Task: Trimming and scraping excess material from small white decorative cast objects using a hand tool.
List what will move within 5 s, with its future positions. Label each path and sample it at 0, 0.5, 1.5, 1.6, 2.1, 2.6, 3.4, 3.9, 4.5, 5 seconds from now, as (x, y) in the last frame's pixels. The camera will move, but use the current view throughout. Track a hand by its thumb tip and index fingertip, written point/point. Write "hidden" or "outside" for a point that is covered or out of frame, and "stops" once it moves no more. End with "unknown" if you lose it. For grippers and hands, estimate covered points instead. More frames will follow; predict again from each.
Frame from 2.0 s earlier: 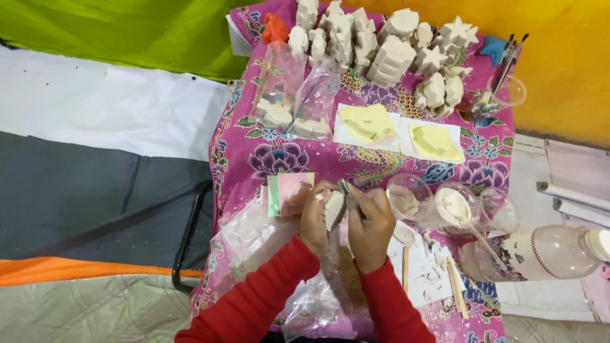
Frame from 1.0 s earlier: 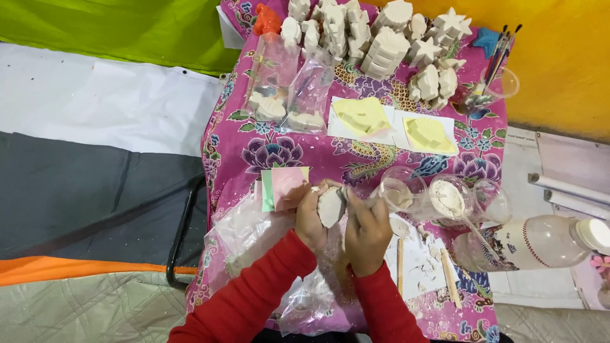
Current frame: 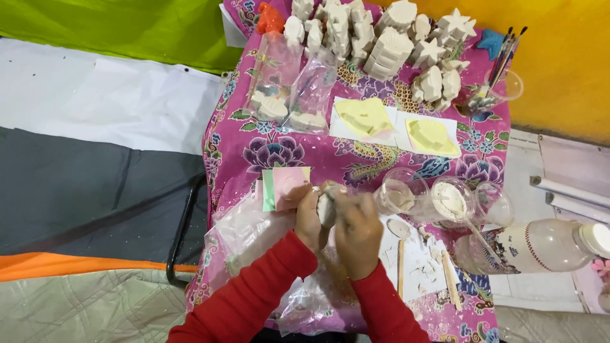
small white plaster shell cast: (326, 209) (328, 207) (324, 201) (322, 197) (325, 197) (333, 205) (340, 207) (337, 204) (339, 207) (345, 208)
folded grey sandpaper: (333, 195) (336, 193) (325, 199) (317, 215) (325, 216) (341, 194) (353, 194) (344, 197) (362, 200) (367, 200)
left hand: (324, 187)/(332, 189) (324, 186)/(337, 190) (314, 186)/(326, 189) (309, 184)/(329, 181) (319, 183)/(328, 186) (332, 185)/(347, 184) (330, 201)/(348, 189) (326, 196)/(336, 182) (335, 193)/(347, 188) (352, 199)/(354, 186)
right hand: (342, 202)/(332, 190) (348, 202)/(340, 187) (338, 209)/(328, 194) (327, 223)/(319, 209) (336, 226)/(331, 218) (354, 200)/(345, 191) (364, 200)/(353, 192) (358, 214)/(348, 202) (359, 204)/(362, 196) (363, 202)/(373, 197)

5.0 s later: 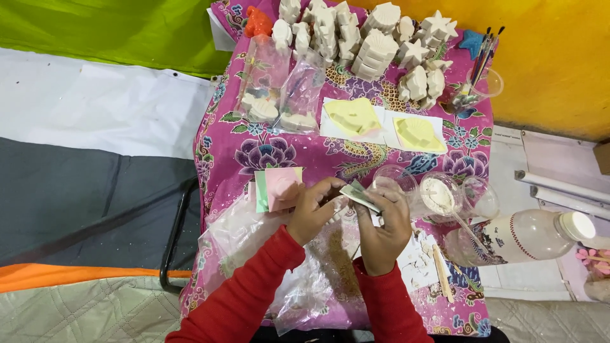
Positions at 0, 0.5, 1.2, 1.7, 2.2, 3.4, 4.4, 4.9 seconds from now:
small white plaster shell cast: (338, 205) (337, 207) (332, 207) (335, 208) (322, 201) (326, 193) (319, 187) (317, 188)
folded grey sandpaper: (359, 196) (373, 196) (364, 196) (364, 197) (361, 195) (362, 202) (323, 199) (323, 198)
left hand: (344, 195)/(347, 183) (343, 193)/(344, 193) (336, 193)/(350, 189) (341, 198)/(356, 193) (321, 184)/(346, 186) (328, 176)/(328, 175) (313, 170)/(319, 174) (310, 174)/(316, 182)
right hand: (355, 198)/(365, 193) (369, 196)/(378, 175) (362, 201)/(368, 187) (365, 197)/(365, 195) (373, 198)/(374, 196) (356, 197)/(361, 192) (329, 220)/(319, 203) (328, 221)/(313, 203)

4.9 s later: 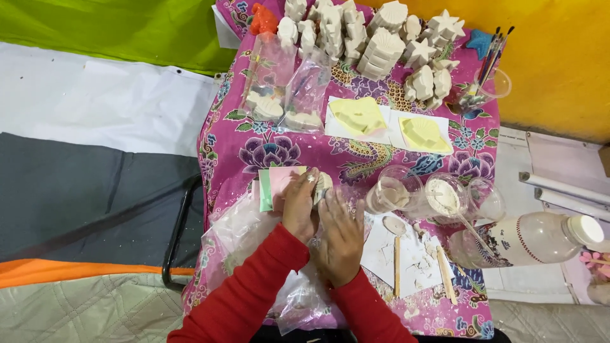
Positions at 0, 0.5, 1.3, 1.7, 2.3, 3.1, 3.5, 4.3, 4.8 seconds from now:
small white plaster shell cast: (322, 188) (324, 192) (324, 193) (330, 197) (320, 189) (327, 203) (327, 207) (324, 199) (325, 199)
folded grey sandpaper: (328, 198) (336, 191) (334, 195) (352, 204) (330, 196) (346, 199) (350, 205) (350, 207) (352, 202)
left hand: (316, 173)/(321, 182) (326, 172)/(327, 180) (327, 174)/(329, 181) (330, 188)/(337, 176) (320, 171)/(321, 171) (339, 184)/(339, 184) (338, 187)/(343, 187) (332, 183)/(331, 177) (333, 180)/(332, 178)
right hand: (332, 222)/(318, 203) (352, 206)/(332, 186) (347, 209)/(331, 191) (337, 205)/(348, 186) (334, 212)/(327, 198) (345, 206)/(335, 197) (348, 214)/(337, 206) (345, 213)/(335, 206) (348, 208)/(332, 202)

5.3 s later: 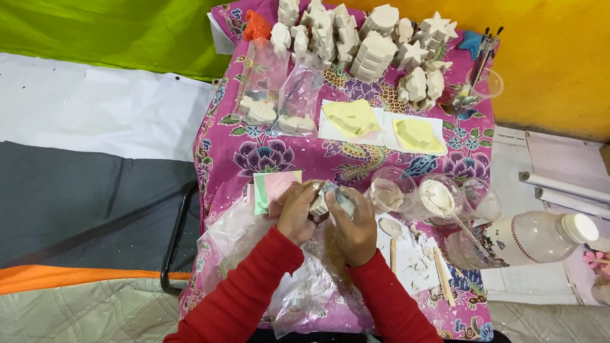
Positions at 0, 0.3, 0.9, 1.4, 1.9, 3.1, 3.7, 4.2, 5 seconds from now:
folded grey sandpaper: (339, 198) (353, 189) (333, 194) (333, 197) (342, 193) (327, 199) (329, 196) (335, 195) (336, 196)
left hand: (327, 184)/(326, 186) (328, 186)/(327, 188) (325, 180)/(330, 180) (324, 181)/(327, 182) (326, 187)/(330, 187) (323, 186)/(328, 188) (328, 188)/(331, 189) (329, 190)/(333, 187) (329, 198)/(334, 189)
right hand: (339, 205)/(329, 196) (356, 195)/(344, 183) (347, 204)/(331, 189) (348, 206)/(330, 191) (351, 199)/(335, 183) (334, 218)/(329, 205) (346, 212)/(330, 195) (353, 207)/(337, 190) (345, 212)/(330, 196)

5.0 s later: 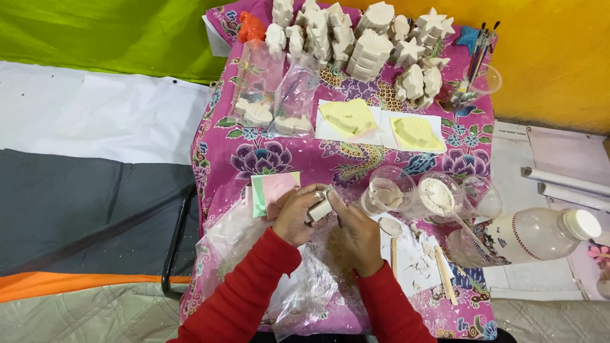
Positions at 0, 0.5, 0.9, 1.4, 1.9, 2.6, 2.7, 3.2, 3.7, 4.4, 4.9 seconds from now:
folded grey sandpaper: (335, 196) (350, 192) (335, 209) (334, 210) (344, 220) (336, 207) (336, 207) (340, 199) (339, 192) stops
left hand: (328, 198)/(333, 189) (329, 193)/(335, 189) (329, 190)/(333, 189) (330, 191)/(333, 191) (319, 187)/(325, 187) (326, 192)/(331, 191) (323, 192)/(330, 189) (325, 193)/(330, 190) (325, 195)/(328, 190) (333, 196)/(337, 192) (330, 193)/(332, 191)
right hand: (345, 212)/(329, 196) (360, 205)/(353, 182) (338, 221)/(331, 198) (340, 221)/(333, 200) (342, 224)/(333, 207) (336, 214)/(332, 193) (339, 218)/(333, 197) (348, 211)/(333, 193) (348, 208)/(333, 189) (358, 207)/(343, 187) (356, 209)/(337, 187)

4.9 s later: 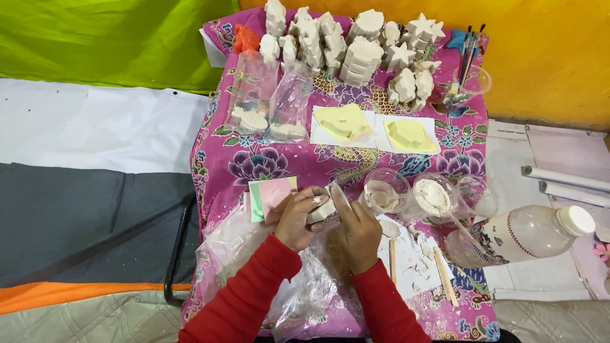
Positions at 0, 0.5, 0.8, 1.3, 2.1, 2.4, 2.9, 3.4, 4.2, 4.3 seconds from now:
small white plaster shell cast: (321, 210) (317, 210) (317, 212) (315, 211) (315, 210) (317, 212) (317, 209) (307, 195) (315, 207) (314, 210)
folded grey sandpaper: (337, 195) (337, 201) (337, 202) (338, 204) (337, 204) (336, 202) (336, 199) (324, 201) (328, 210) (327, 208)
left hand: (326, 196)/(328, 195) (323, 196)/(325, 193) (323, 200)/(326, 194) (323, 198)/(323, 196) (320, 195)/(321, 194) (324, 201)/(326, 197) (323, 197)/(320, 191) (315, 183)/(308, 181) (320, 193)/(322, 189) (323, 193)/(325, 190)
right hand: (352, 211)/(333, 190) (348, 217)/(329, 199) (346, 218)/(328, 202) (343, 218)/(333, 204) (345, 221)/(333, 204) (346, 219)/(328, 203) (348, 217)/(334, 199) (339, 220)/(322, 200) (335, 221)/(320, 209) (335, 219)/(318, 205)

